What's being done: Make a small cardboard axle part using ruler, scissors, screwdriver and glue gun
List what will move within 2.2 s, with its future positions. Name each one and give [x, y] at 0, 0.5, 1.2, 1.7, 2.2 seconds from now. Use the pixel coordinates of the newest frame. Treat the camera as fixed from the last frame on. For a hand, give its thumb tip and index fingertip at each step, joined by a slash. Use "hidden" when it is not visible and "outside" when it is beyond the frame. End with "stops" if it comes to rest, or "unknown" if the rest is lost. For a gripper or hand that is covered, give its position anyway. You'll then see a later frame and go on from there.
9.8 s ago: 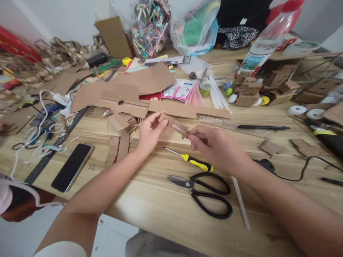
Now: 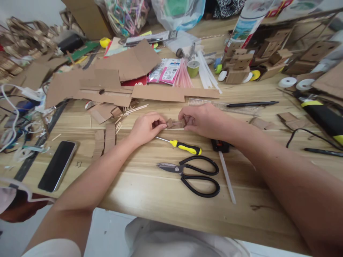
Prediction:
left hand: [164, 125]/[164, 127] [169, 128]/[172, 122] [167, 129]/[167, 125] stops

